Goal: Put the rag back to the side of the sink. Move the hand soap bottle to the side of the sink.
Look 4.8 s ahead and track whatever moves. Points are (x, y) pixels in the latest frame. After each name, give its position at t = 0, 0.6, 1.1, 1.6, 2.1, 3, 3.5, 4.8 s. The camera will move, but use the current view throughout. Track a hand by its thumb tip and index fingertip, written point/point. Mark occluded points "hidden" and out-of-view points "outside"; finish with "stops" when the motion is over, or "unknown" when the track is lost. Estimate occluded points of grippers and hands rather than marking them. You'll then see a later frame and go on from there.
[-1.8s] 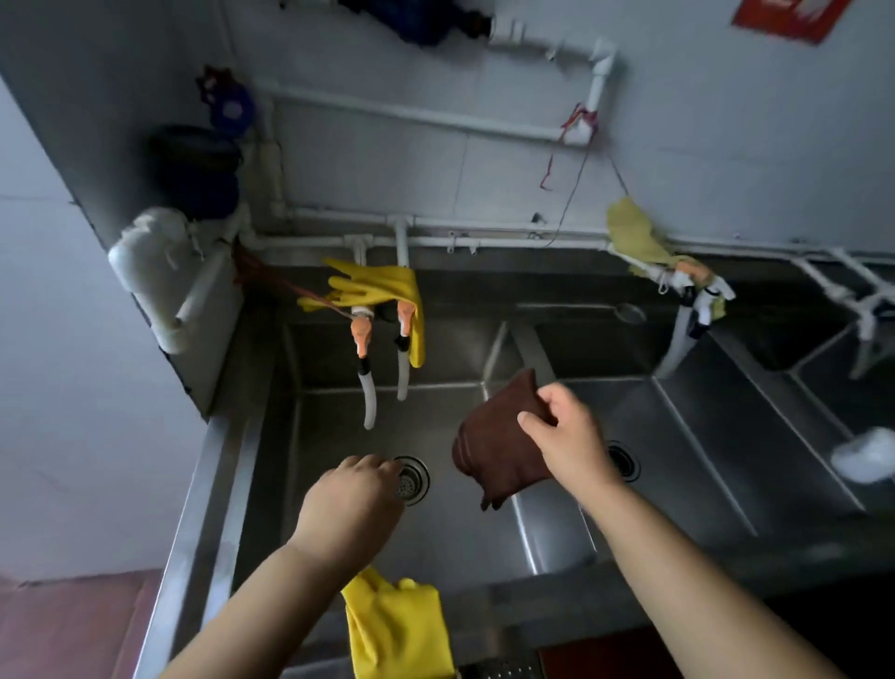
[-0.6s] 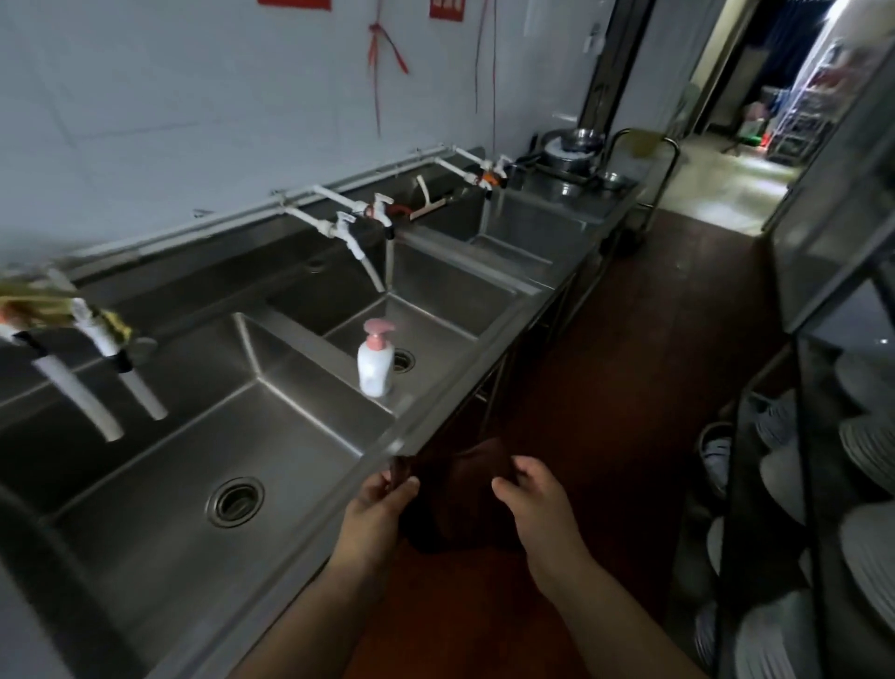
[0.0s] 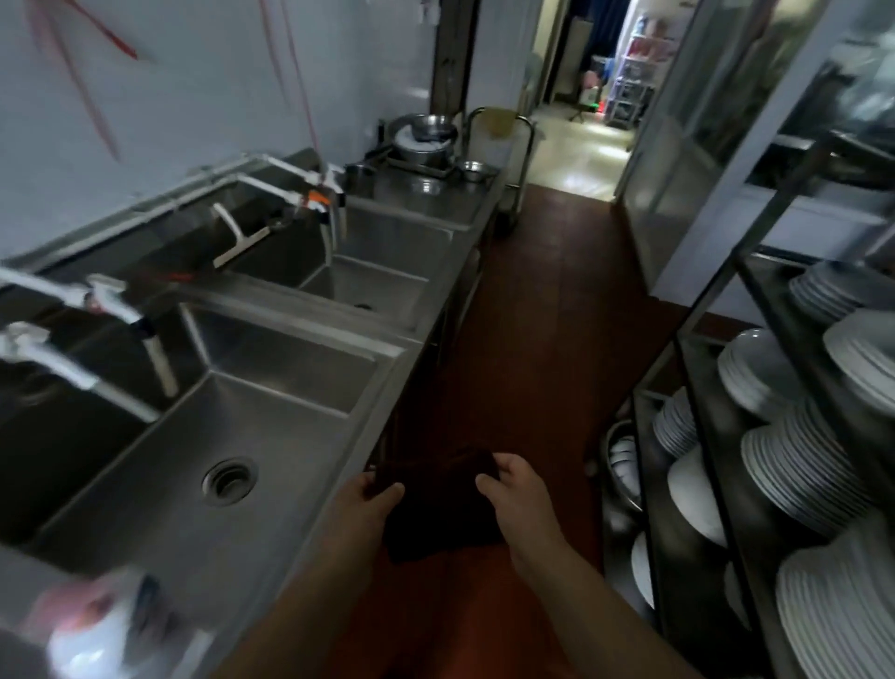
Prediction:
dark brown rag: (439, 504) (523, 349) (496, 281) (470, 233) (446, 222) (455, 228) (447, 220) (447, 220)
left hand: (402, 485)/(402, 477) (508, 327)/(490, 322) (484, 263)/(475, 261) (456, 215)/(443, 214) (452, 216)/(434, 211) (443, 226)/(429, 227) (440, 251)/(425, 254) (370, 492)/(354, 511)
right hand: (478, 475)/(479, 458) (555, 318)/(556, 311) (517, 252)/(515, 247) (481, 206)/(479, 206) (455, 198)/(450, 198) (442, 208)/(433, 210) (431, 231)/(426, 237) (233, 434)/(230, 446)

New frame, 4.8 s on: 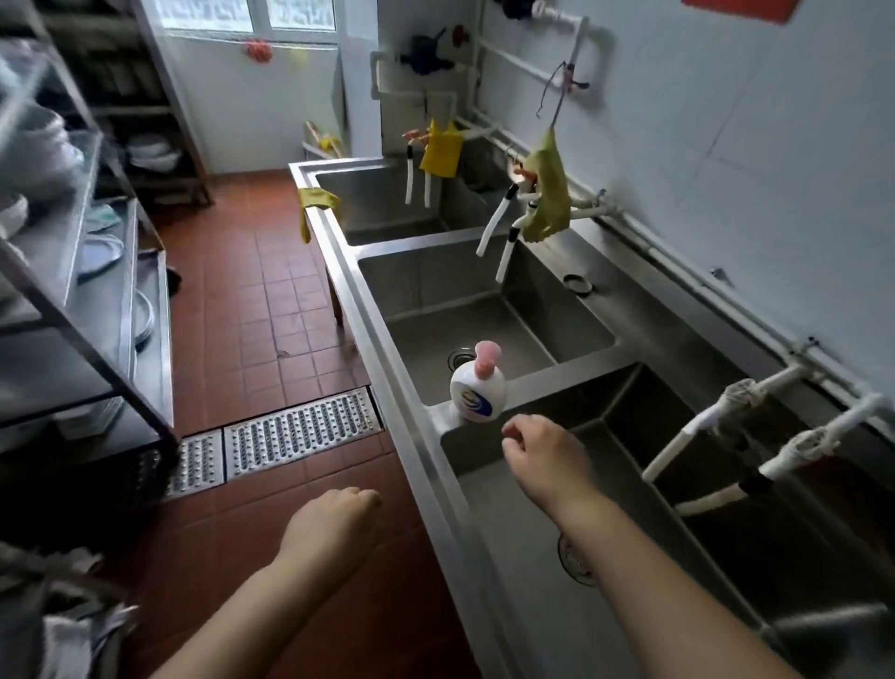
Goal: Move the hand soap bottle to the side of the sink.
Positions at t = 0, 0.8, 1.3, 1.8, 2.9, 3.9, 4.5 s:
white hand soap bottle with pink pump: (478, 386) (469, 385) (584, 525) outside hidden outside hidden
left hand: (378, 514)/(383, 498) (382, 381)/(396, 373) (536, 495)/(557, 486) outside outside unknown
right hand: (507, 433)/(502, 433) (485, 346)/(492, 351) (618, 506)/(628, 518) outside unknown

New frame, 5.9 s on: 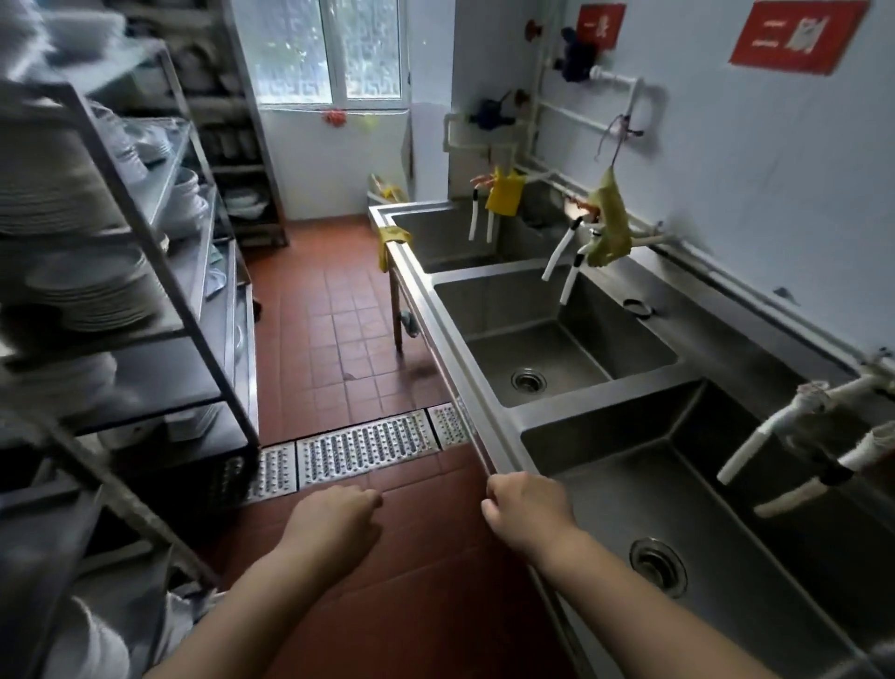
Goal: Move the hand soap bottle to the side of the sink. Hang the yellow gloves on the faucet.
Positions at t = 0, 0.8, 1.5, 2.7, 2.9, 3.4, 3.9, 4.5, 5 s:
yellow rubber glove: (392, 242) (392, 242) (392, 242) (395, 228) (411, 211) (471, 200) (483, 228) (471, 216) (481, 225)
yellow rubber glove: (505, 192) (505, 192) (505, 192) (505, 192) (505, 192) (505, 192) (508, 193) (523, 169) (494, 223)
left hand: (380, 517)/(384, 495) (310, 271)/(313, 266) (360, 214)/(364, 215) (396, 208)/(394, 205) (416, 189)/(414, 188) (457, 178)/(462, 176) (492, 161)/(489, 162) (504, 136)/(504, 132) (482, 183)/(488, 166)
right hand: (483, 493)/(490, 490) (372, 273)/(380, 280) (420, 224)/(422, 230) (422, 212)/(422, 218) (423, 202)/(422, 206) (472, 186)/(464, 191) (487, 198)/(483, 203) (483, 179)/(483, 182) (490, 179)/(494, 185)

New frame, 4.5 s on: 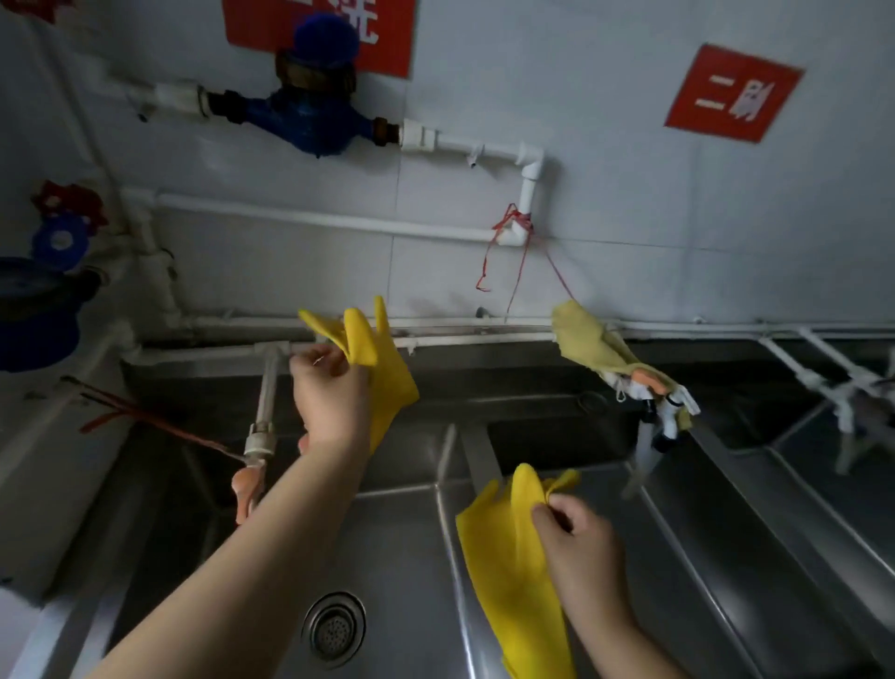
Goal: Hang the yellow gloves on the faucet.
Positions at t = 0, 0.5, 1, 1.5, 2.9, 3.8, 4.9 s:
yellow rubber glove: (513, 574) (696, 581) outside outside outside outside outside
yellow rubber glove: (378, 371) (651, 541) outside outside outside outside outside
left hand: (360, 358)/(333, 345) (675, 535)/(693, 501) outside outside outside outside outside
right hand: (530, 504)/(529, 507) (730, 518)/(726, 516) outside outside outside outside outside

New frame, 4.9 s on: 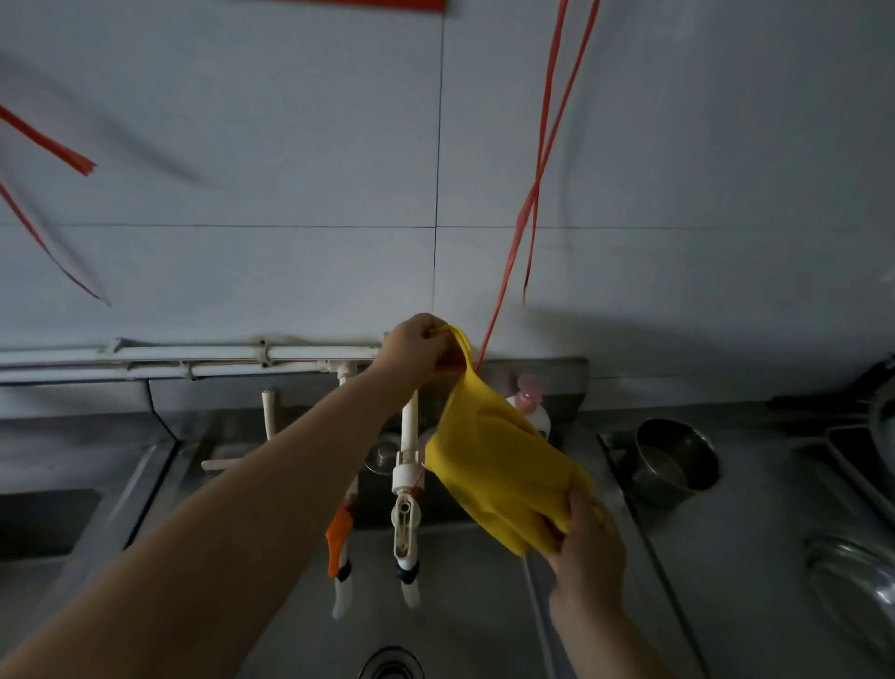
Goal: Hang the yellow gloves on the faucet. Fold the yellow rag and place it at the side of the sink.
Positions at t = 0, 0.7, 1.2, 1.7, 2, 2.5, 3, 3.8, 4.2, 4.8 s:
yellow rubber glove: (501, 462) (445, 431) (454, 446) (459, 420) stops
yellow rubber glove: (492, 468) (440, 438) (449, 452) (457, 425) stops
left hand: (444, 340)/(447, 338) (445, 370)/(417, 337) (392, 398)/(401, 390) outside/(35, 618) outside unknown
right hand: (575, 479)/(566, 479) (539, 498)/(551, 484) (479, 457)/(470, 436) (116, 610)/(133, 609) outside unknown

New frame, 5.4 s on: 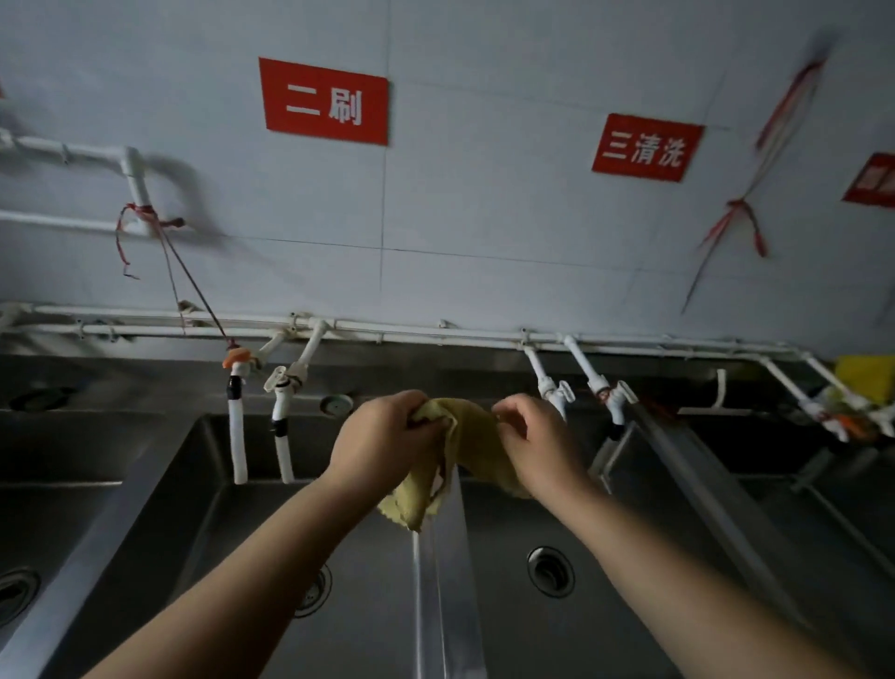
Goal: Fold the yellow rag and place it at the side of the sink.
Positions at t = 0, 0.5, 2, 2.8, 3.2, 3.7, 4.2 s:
pale yellow rag: (450, 451) (531, 613) (625, 601) outside outside outside outside
left hand: (440, 417)/(436, 424) (571, 528)/(567, 532) (705, 591)/(744, 572) (464, 623)/(469, 617) (428, 589)/(436, 592) outside outside/(492, 655)
right hand: (497, 423)/(488, 418) (610, 542)/(613, 557) (748, 575)/(749, 509) (523, 625)/(523, 615) (492, 604)/(490, 605) outside outside

